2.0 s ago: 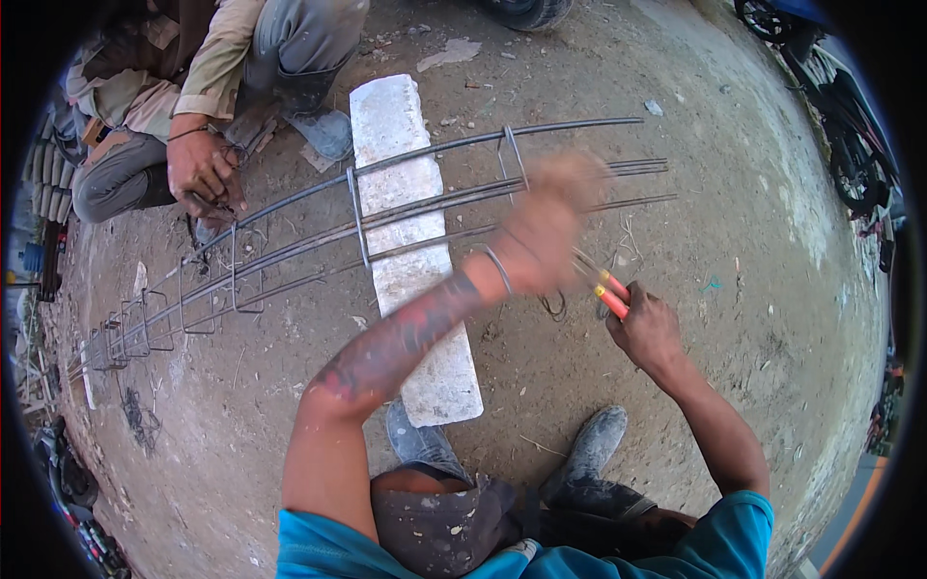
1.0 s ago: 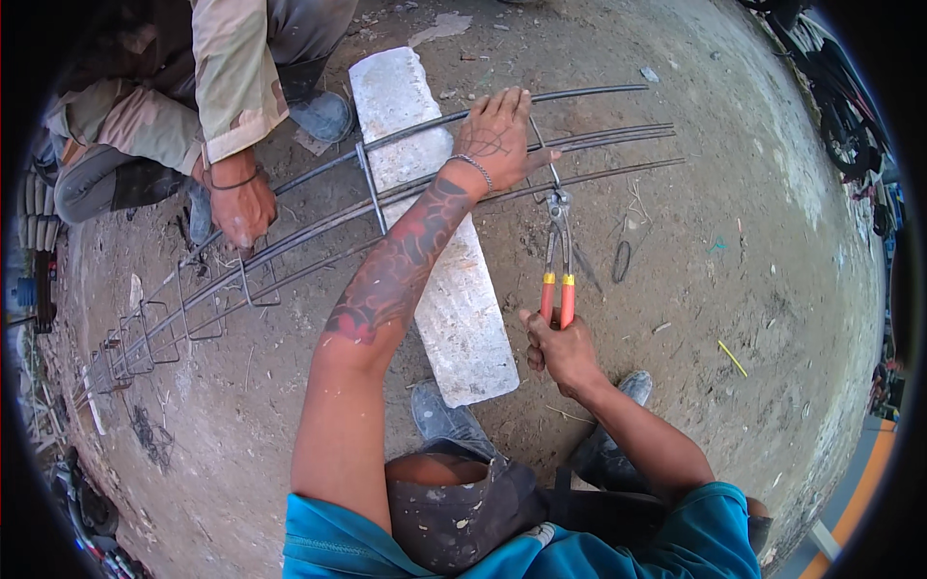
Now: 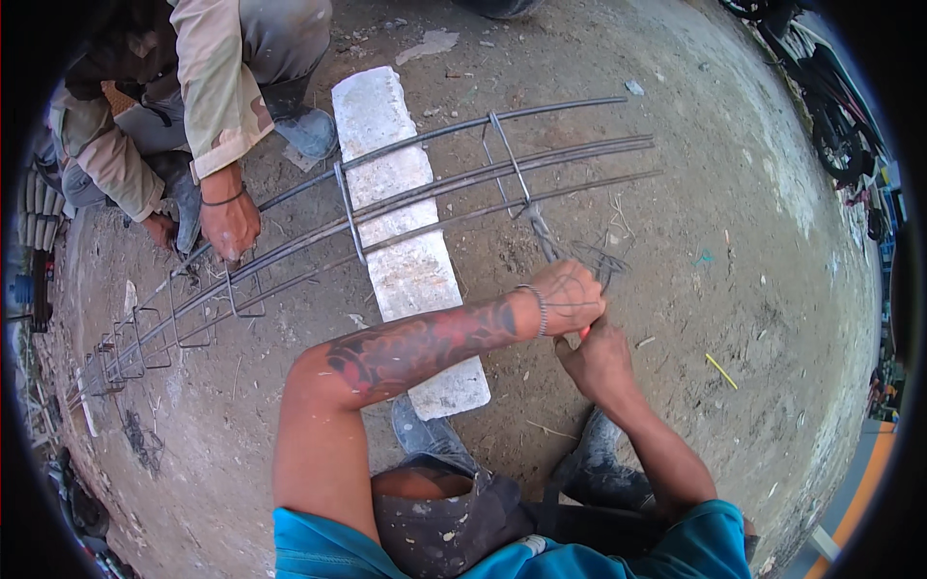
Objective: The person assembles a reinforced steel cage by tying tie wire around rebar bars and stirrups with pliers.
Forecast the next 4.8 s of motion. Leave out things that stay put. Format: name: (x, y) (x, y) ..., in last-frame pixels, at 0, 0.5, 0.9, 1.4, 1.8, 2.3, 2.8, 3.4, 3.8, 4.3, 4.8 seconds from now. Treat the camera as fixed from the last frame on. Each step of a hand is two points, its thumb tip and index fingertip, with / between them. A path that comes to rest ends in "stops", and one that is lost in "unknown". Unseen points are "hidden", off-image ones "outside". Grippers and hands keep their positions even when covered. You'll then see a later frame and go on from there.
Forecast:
pliers with red and yellow handles: (552, 249) (552, 253) (566, 275) (625, 305) (576, 337) (552, 299) stops
looped length of tie wire: (597, 262) (539, 275) (556, 296) (582, 328) (514, 156) (568, 257) (634, 285) (603, 174) (625, 226) (601, 215) (583, 198)
left hand: (577, 311)/(578, 299) (583, 319)/(594, 303) (584, 333)/(608, 301) (605, 293)/(622, 295) (524, 201)/(528, 212) (581, 262)/(567, 281) (605, 331)/(611, 290) (576, 220)/(570, 282) (608, 219)/(600, 252) (500, 109)/(481, 121) (497, 94)/(499, 105)
right hand: (552, 352)/(565, 341) (568, 341)/(597, 319) (576, 356)/(578, 349) (641, 395)/(634, 375) (615, 402)/(593, 376) (608, 228)/(604, 202) (650, 176)/(643, 190) (620, 79)/(597, 77) (583, 136)/(569, 137) (547, 158)/(542, 154) (530, 143)/(522, 138)

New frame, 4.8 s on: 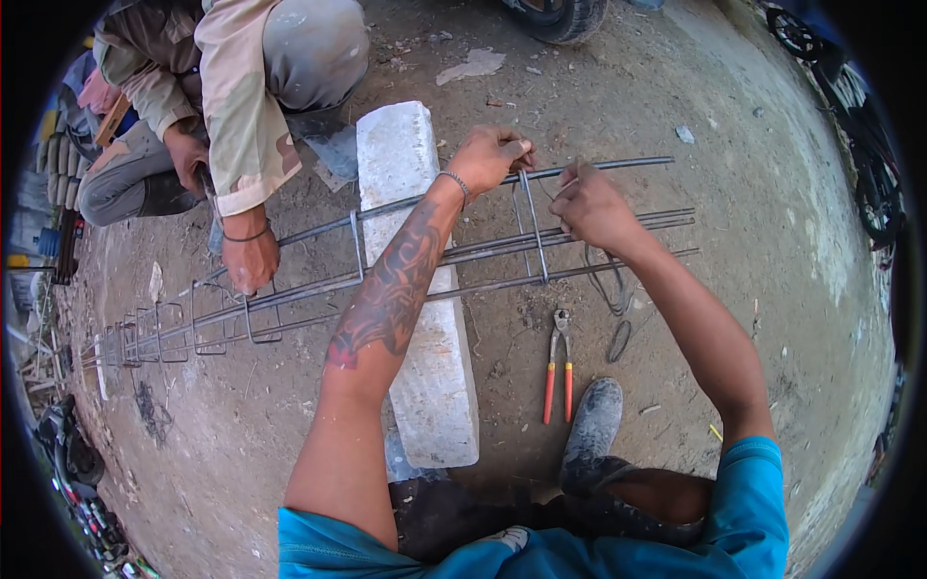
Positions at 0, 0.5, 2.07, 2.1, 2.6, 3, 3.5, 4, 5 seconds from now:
looped length of tie wire: (605, 275) (580, 273) (568, 274) (568, 274) (571, 236) (481, 156) (416, 141) (447, 139) (455, 127)
left hand: (529, 145)/(531, 156) (516, 159)/(517, 156) (507, 172)/(501, 169) (508, 173)/(503, 168) (509, 171)/(503, 167) (498, 180)/(501, 172) (444, 152)/(449, 158) (485, 147)/(481, 164) (502, 149)/(494, 165)
right hand: (559, 205)/(552, 196) (525, 187)/(525, 170) (517, 184)/(530, 181) (518, 183)/(530, 182) (549, 206)/(536, 195) (492, 131)/(508, 142) (452, 145)/(456, 142) (493, 158)/(493, 143) (518, 169)/(523, 138)

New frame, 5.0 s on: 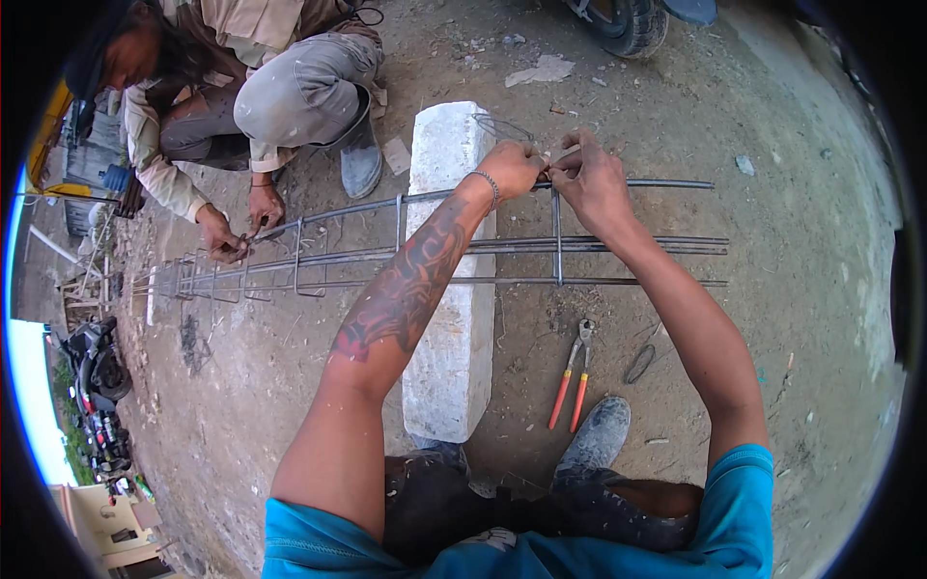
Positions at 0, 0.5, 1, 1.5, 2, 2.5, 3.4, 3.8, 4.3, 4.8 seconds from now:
pliers with red and yellow handles: (575, 373) (575, 373) (575, 373) (575, 373) (575, 373) (575, 373) (573, 374) (675, 349) (627, 141) (604, 125)
looped length of tie wire: (504, 129) (528, 122) (532, 119) (527, 120) (521, 139) (493, 133) (509, 128) (530, 128) (523, 146) (519, 145)
left hand: (548, 155)/(541, 169) (568, 162)/(559, 168) (570, 163)/(561, 165) (565, 159)/(559, 168) (556, 165)/(551, 176) (548, 160)/(541, 172) (554, 157)/(552, 171) (563, 158)/(563, 171) (553, 170)/(555, 182) (552, 169)/(554, 182)
right hand: (557, 175)/(565, 147) (561, 196)/(587, 144) (568, 192)/(599, 159) (563, 180)/(574, 173) (571, 169)/(583, 169) (584, 367)/(610, 366) (568, 387)/(577, 378) (669, 360)/(675, 367) (652, 166)/(660, 154) (645, 140)/(637, 127)

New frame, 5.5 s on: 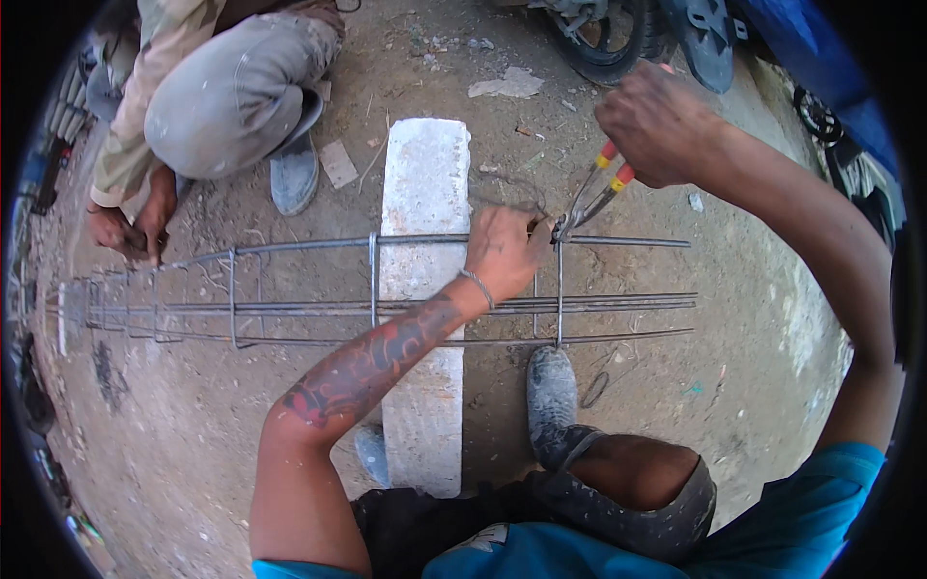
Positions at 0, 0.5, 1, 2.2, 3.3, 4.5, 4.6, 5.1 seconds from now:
pliers with red and yellow handles: (608, 171) (607, 195) (635, 181) (586, 119) (543, 160) (634, 148) (646, 92) (664, 180)
looped length of tie wire: (510, 188) (521, 250) (590, 288) (527, 151) (510, 193) hidden hidden (622, 260)
left hand: (550, 236)/(536, 237) (634, 212)/(621, 206) (646, 200)/(626, 187) (590, 139)/(576, 147) (566, 338)/(529, 234) (638, 176)/(618, 180) (632, 174)/(612, 163) (658, 195)/(637, 195)
right hand: (637, 148)/(650, 137) (621, 162)/(644, 156) (632, 153)/(671, 167) (558, 48)/(568, 68) (515, 89)/(512, 94) (656, 64)/(640, 80) (600, 39)/(604, 55) (674, 94)/(660, 97)

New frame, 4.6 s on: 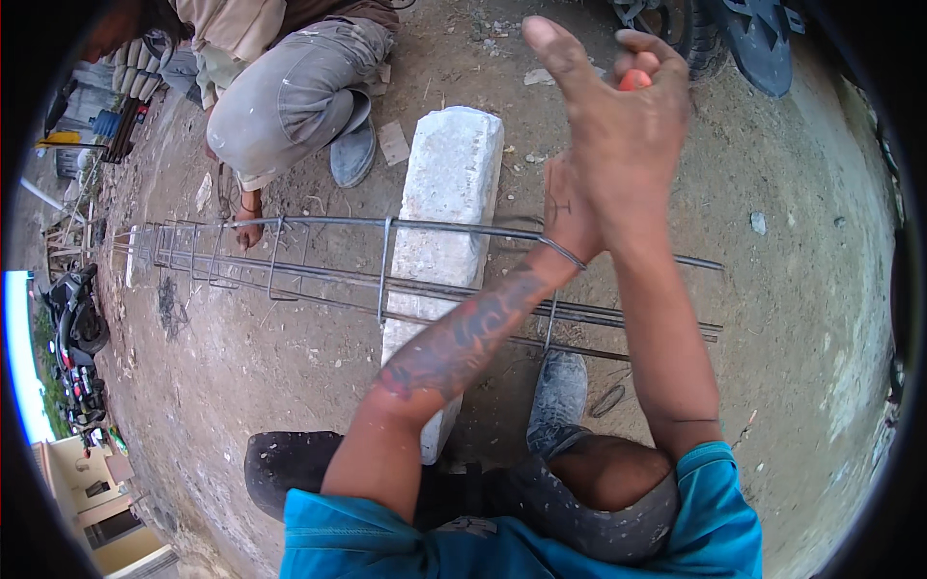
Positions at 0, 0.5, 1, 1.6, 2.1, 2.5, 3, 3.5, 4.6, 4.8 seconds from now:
pliers with red and yellow handles: (630, 90) (619, 195) (600, 176) (601, 180) (627, 156) (609, 356) (576, 471) (490, 431) stops
looped length of tie wire: hidden (601, 275) hidden hidden (652, 229) (627, 349) (484, 445) (471, 400) (493, 450) (464, 437)
left hand: (647, 182)/(626, 168) (665, 209)/(645, 206) (644, 181)/(623, 175) (629, 187)/(599, 165) (649, 155)/(640, 107) (545, 260)/(656, 282) (485, 476)/(510, 449) (478, 431)/(493, 395) (453, 454)/(443, 429) (424, 427)/(421, 412)
right hand: (579, 33)/(599, 49) (652, 90)/(646, 95) (680, 47)/(599, 103) (596, 47)/(571, 77) (683, 12)/(676, 33) unknown

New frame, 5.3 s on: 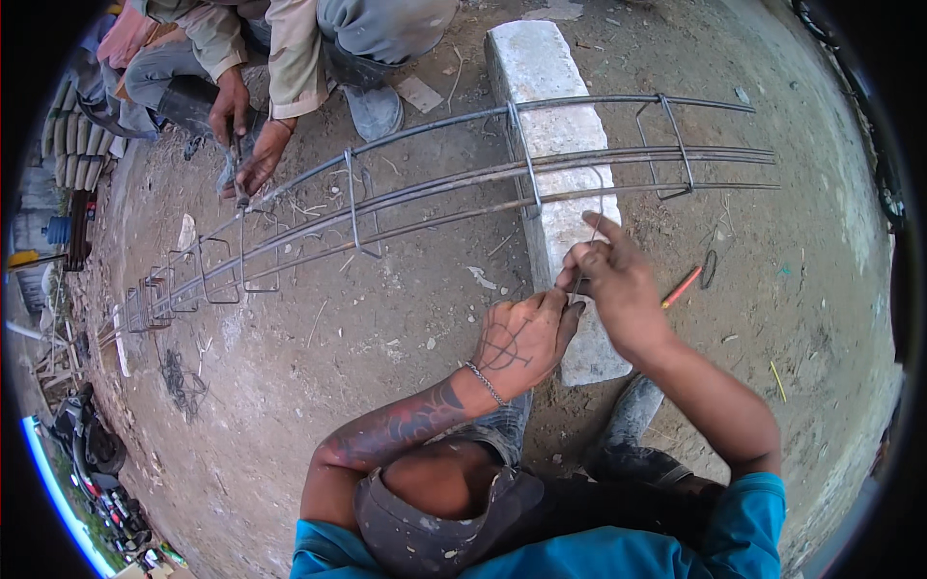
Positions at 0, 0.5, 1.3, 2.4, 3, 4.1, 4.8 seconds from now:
looped length of tie wire: (582, 275) (603, 335) (607, 342) (517, 232) (530, 224) (507, 311) (509, 308)
left hand: (577, 311)/(559, 303) (541, 207)/(531, 102) (512, 179)/(522, 138) (524, 210)/(526, 174) (529, 181)/(524, 172) (534, 175)/(525, 172) (520, 216)/(513, 200)
right hand: (583, 239)/(582, 220) (612, 256)/(610, 242) (577, 251)/(570, 258) (549, 251)/(546, 242) (549, 234)/(551, 222) (535, 216)/(551, 194) (540, 211)/(536, 200)

